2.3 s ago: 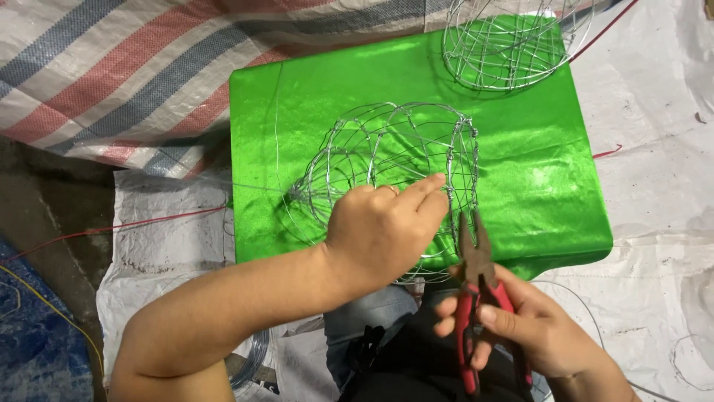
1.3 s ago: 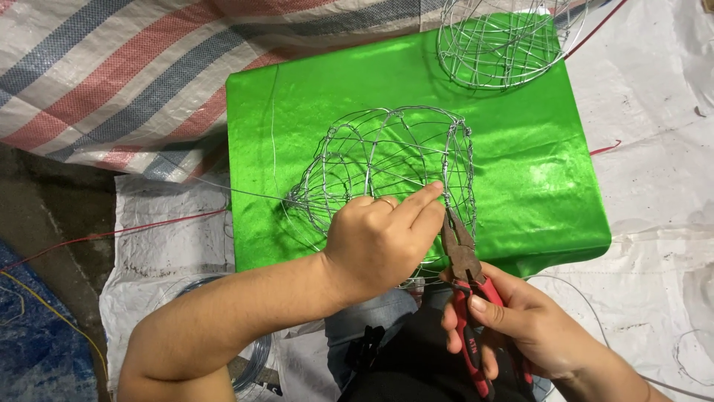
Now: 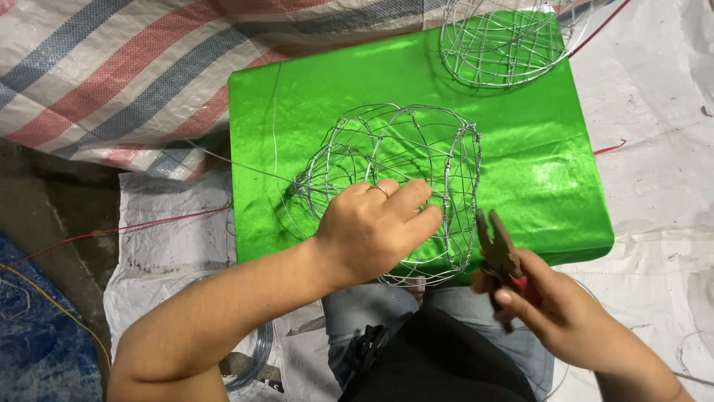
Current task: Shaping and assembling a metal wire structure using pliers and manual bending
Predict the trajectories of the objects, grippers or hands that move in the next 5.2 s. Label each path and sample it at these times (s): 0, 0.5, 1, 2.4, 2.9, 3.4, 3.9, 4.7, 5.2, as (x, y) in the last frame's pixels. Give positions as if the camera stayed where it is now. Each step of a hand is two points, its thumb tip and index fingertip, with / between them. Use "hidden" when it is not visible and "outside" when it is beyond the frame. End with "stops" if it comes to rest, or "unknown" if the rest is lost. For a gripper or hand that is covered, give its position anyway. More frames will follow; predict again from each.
red-handled pliers: (508, 271) (498, 246) (491, 243) (489, 228) (485, 225) (486, 232) (488, 239) (467, 230) (469, 227)
left hand: (422, 205)/(418, 211) (429, 208)/(434, 198) (427, 214)/(429, 210) (419, 212)/(418, 214) (410, 213)/(417, 215) (416, 214)/(420, 217) (405, 218)/(401, 226) (410, 216)/(406, 224) (409, 223)/(411, 226)
right hand: (502, 299)/(481, 250) (518, 286)/(494, 253) (525, 282)/(502, 242) (550, 243)/(500, 214) (549, 236)/(502, 210) (510, 255)/(471, 232) (509, 269)/(475, 234) (507, 246)/(471, 216) (513, 241)/(472, 223)

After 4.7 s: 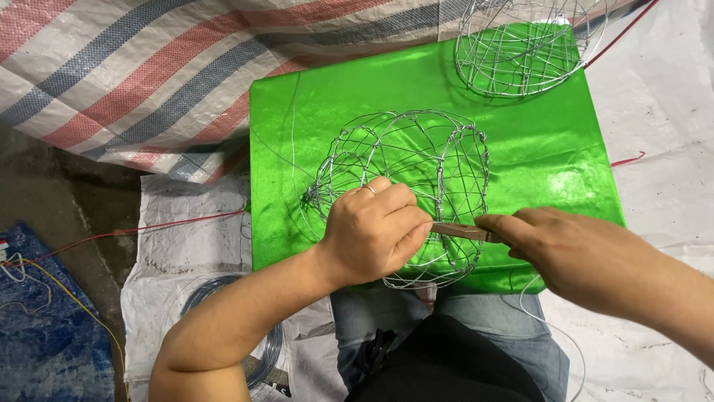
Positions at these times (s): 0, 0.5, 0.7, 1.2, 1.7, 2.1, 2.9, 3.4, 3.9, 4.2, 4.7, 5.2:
teardrop-shaped wire cage: (407, 193) (406, 199) (405, 197) (410, 195) (411, 200) (407, 184) (401, 134) (413, 130) (421, 130) (430, 133) (431, 140) (430, 143)
red-handled pliers: (480, 233) (482, 231) (483, 234) (491, 310) (469, 294) (466, 276) (512, 239) (471, 273) (465, 268) stops
left hand: (425, 215)/(421, 223) (424, 222)/(426, 225) (428, 225)/(421, 232) (426, 232)/(435, 224) (431, 241)/(428, 236) (422, 231)/(419, 226) (440, 228)/(445, 219) (451, 220)/(457, 209) (454, 215)/(457, 207) (461, 214)/(466, 205) (460, 217)/(468, 211) (456, 221)/(467, 215)
right hand: (520, 250)/(484, 220) (526, 246)/(485, 227) (547, 240)/(488, 218) (504, 333)/(467, 298) (468, 310)/(457, 262) (460, 294)/(451, 237) (497, 265)/(494, 229) (468, 294)/(461, 255) (454, 285)/(449, 244) (450, 280)/(446, 245) (454, 278)/(445, 250) (455, 279)/(444, 259)

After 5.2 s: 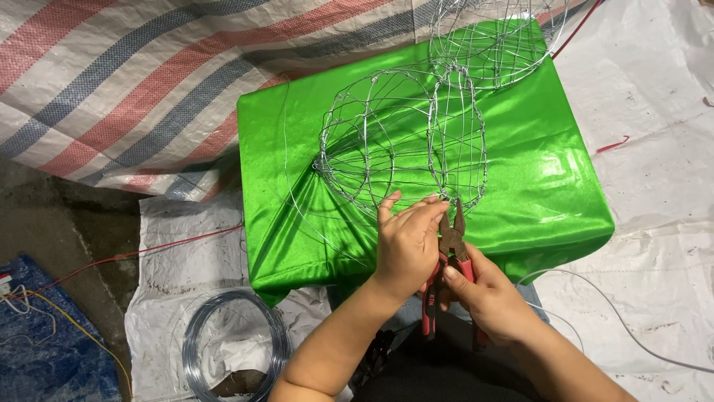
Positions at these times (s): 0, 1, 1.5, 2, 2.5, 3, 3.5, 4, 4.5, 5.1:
teardrop-shaped wire cage: (405, 143) (404, 143) (402, 142) (402, 146) (400, 147) (398, 148) (400, 150) (407, 155) (409, 157) (413, 162)
red-handled pliers: (454, 264) (455, 262) (479, 267) (472, 274) (475, 272) (474, 271) (477, 271) (493, 271) (489, 268) (482, 273)
left hand: (438, 215)/(447, 208) (436, 216)/(445, 209) (429, 214)/(438, 204) (429, 216)/(432, 211) (428, 219)/(430, 214) (424, 223)/(430, 200) (421, 226)/(430, 201) (415, 231)/(430, 218) (406, 234)/(415, 228) (411, 232)/(416, 235)
right hand: (445, 273)/(433, 255) (443, 267)/(435, 254) (480, 278)/(451, 254) (467, 283)/(440, 264) (466, 272)/(448, 271) (464, 275)/(452, 274) (469, 278)/(460, 281) (482, 274)/(461, 278) (492, 270)/(462, 274) (488, 268)/(459, 281)

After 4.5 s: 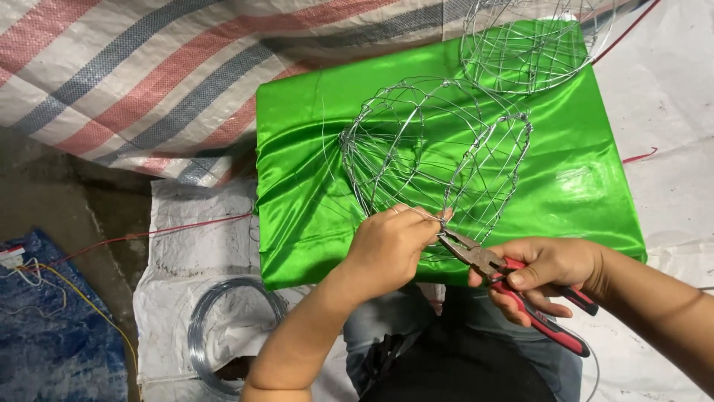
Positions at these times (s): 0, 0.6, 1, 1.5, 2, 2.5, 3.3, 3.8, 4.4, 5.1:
teardrop-shaped wire cage: (435, 159) (439, 164) (429, 162) (431, 164) (432, 164) (432, 163) (426, 157) (429, 156) (433, 167) (417, 176)
red-handled pliers: (508, 277) (498, 281) (568, 231) (514, 301) (488, 295) (483, 294) (485, 290) (490, 285) (493, 280) (537, 278)
left hand: (426, 238)/(437, 232) (432, 236)/(436, 239) (425, 228)/(426, 225) (431, 243)/(423, 225) (427, 262)/(420, 238) (424, 254)/(421, 242) (418, 232)/(435, 217) (416, 233)/(436, 219) (400, 235)/(429, 226) (410, 239)/(412, 229)
right hand: (511, 280)/(479, 281) (506, 276)/(473, 287) (564, 242)/(535, 216) (514, 313)/(474, 286) (494, 300)/(456, 286) (487, 304)/(453, 286) (487, 301)/(452, 275) (493, 290)/(456, 273) (501, 282)/(461, 281) (543, 293)/(497, 260)

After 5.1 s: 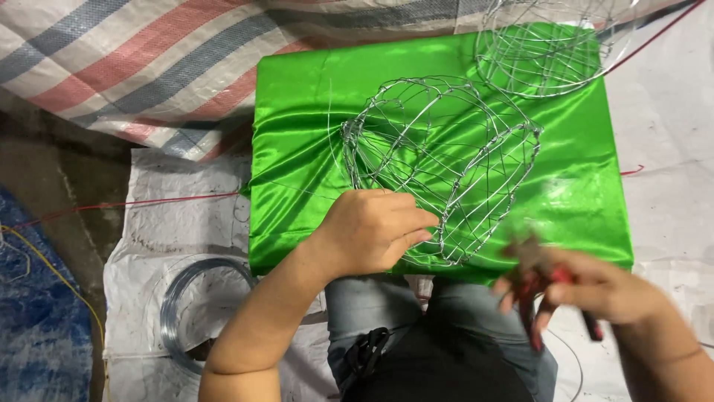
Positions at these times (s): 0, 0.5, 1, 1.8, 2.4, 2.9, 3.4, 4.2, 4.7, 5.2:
teardrop-shaped wire cage: (440, 165) (439, 166) (433, 179) (485, 150) (505, 139) (521, 130) (424, 112) (404, 101) (405, 105) (412, 110)
red-handled pliers: (543, 279) (549, 157) (566, 209) stops
left hand: (425, 230)/(429, 221) (426, 220)/(434, 223) (451, 234)/(445, 240) (289, 192)/(269, 172) (385, 150)/(370, 116) (389, 135)/(409, 107) (375, 154)/(334, 98) (424, 178)/(399, 143) (423, 146)/(431, 127) (405, 134)/(404, 101)
right hand: (548, 295)/(503, 259) (557, 190)/(569, 152) (502, 192)/(513, 164) (619, 104)/(615, 82) unknown

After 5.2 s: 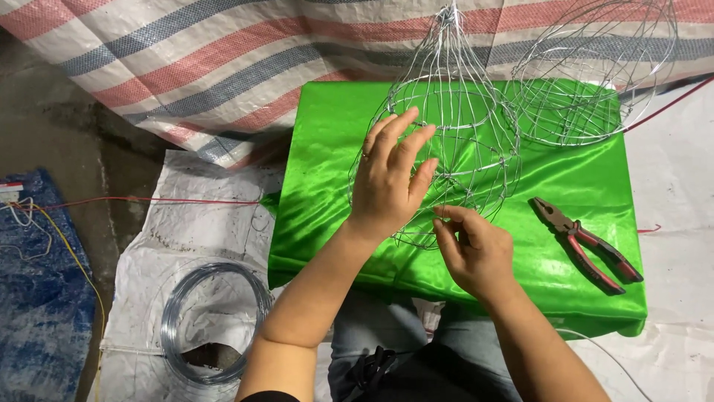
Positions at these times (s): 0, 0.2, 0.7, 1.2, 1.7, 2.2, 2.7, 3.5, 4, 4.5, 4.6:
teardrop-shaped wire cage: (441, 140) (439, 140) (438, 136) (441, 127) (400, 135) (436, 115) (431, 111) (434, 112) (438, 111) (445, 114) (449, 116)
left hand: (433, 158)/(435, 130) (417, 153)/(436, 127) (451, 168)/(443, 144) (453, 150)/(448, 116) (431, 185)/(383, 126) (470, 205)/(439, 185) (456, 177)/(436, 169) (447, 184)/(435, 180) (479, 214)/(441, 188) (479, 212)/(452, 197) (474, 210)/(453, 198)
right hand: (441, 221)/(438, 211) (439, 225)/(436, 216) (451, 211)/(455, 187) (454, 196)/(457, 183) (445, 192)/(449, 190) (463, 166)/(466, 157) (482, 194)/(486, 192) (446, 121)/(422, 104) (457, 128)/(477, 106) (477, 83)/(487, 89) (478, 92)/(493, 99)

